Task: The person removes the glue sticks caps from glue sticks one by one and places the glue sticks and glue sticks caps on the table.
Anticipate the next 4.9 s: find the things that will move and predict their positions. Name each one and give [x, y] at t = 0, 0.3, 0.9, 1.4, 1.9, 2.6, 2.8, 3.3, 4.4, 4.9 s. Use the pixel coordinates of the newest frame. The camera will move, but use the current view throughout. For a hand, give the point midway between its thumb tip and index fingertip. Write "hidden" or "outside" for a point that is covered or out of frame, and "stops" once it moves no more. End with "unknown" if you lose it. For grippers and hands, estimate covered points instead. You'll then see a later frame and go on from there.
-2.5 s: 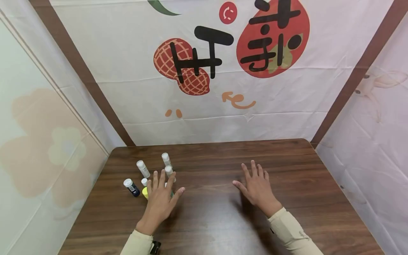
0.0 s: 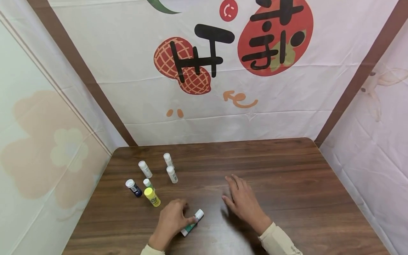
green and white glue stick: [191, 224] [193, 220] [198, 213] [205, 206] [213, 206] [214, 204] [214, 203] [213, 201] [207, 177] [206, 169]
white glue stick cap: [200, 214] [199, 216] [204, 208] [212, 201] [221, 200] [221, 200] [221, 200] [222, 198] [233, 174] [238, 172]
left hand: [184, 213] [186, 223] [190, 214] [200, 205] [207, 205] [207, 203] [209, 202] [208, 201] [201, 177] [200, 169]
right hand: [216, 186] [217, 186] [215, 189] [213, 192] [211, 198] [211, 198] [212, 199] [211, 198] [223, 176] [230, 175]

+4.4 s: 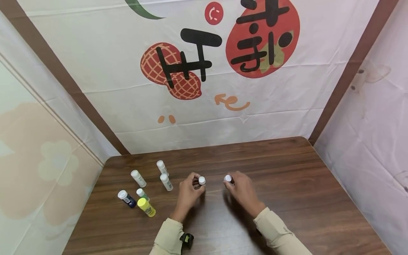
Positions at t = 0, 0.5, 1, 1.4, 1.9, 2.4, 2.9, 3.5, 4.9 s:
green and white glue stick: [201, 183] [200, 174] [201, 171] [201, 170] [201, 169] [201, 169] stops
white glue stick cap: [228, 178] [232, 175] [231, 173] stops
left hand: [195, 183] [194, 174] [193, 170] [193, 169] [193, 169] [193, 169] [192, 171] [188, 175] [150, 176]
right hand: [218, 181] [225, 178] [224, 175] stops

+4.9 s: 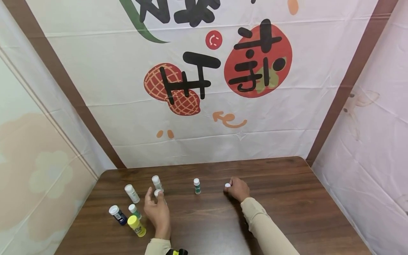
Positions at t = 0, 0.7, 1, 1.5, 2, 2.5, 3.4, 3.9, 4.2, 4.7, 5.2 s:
white glue stick: [159, 196] [160, 196] [166, 200] [173, 201] [189, 201] [199, 200] [205, 205] [213, 200] [219, 199] [229, 195] [230, 192]
clear glue stick cap: [157, 193] [158, 194] [161, 193] [168, 193] [183, 191] [190, 189] [197, 191] [194, 190] [193, 192] [195, 194] [196, 196]
left hand: [147, 189] [151, 190] [155, 190] [160, 191] [175, 189] [183, 187] [190, 189] [187, 188] [186, 190] [187, 194] [188, 196]
right hand: [220, 188] [220, 188] [220, 188] [219, 185] [212, 182] [192, 200] [193, 208] [202, 202] [208, 201] [219, 195] [220, 192]

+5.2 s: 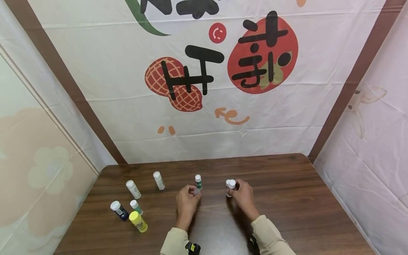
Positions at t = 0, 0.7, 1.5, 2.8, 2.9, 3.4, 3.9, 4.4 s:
left hand: [190, 192] [191, 195] [191, 196] [171, 189] [167, 188] [153, 185] [151, 179] [153, 177]

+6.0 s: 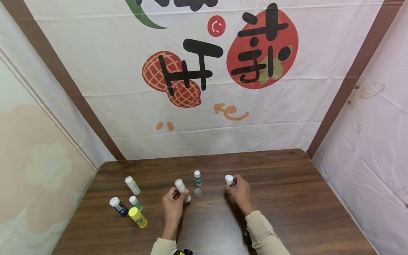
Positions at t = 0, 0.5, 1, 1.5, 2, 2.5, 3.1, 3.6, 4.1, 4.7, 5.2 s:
white glue stick: [183, 191] [191, 194] [197, 196] [203, 198] [204, 199] [204, 200] [199, 199] stops
clear glue stick cap: [179, 183] [188, 186] [195, 188] [202, 191] [206, 192] [207, 192] [221, 188] [229, 191] [233, 195] [231, 196] [230, 198]
left hand: [177, 189] [185, 193] [191, 196] [197, 197] [198, 200] [199, 201] [194, 199] stops
right hand: [220, 185] [226, 182] [220, 179] [201, 186] [196, 194] [198, 193] [213, 187] [221, 191] [224, 195] [222, 198] [222, 199]

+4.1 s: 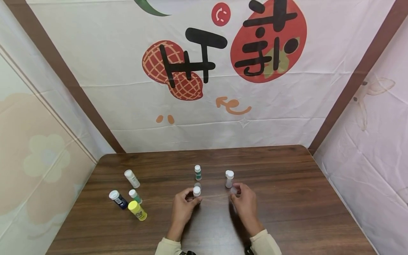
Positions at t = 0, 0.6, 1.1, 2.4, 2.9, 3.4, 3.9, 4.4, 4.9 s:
left hand: [191, 194] [192, 194] [192, 195] [126, 202] [120, 205] [125, 204] [127, 203] [127, 204] [130, 200]

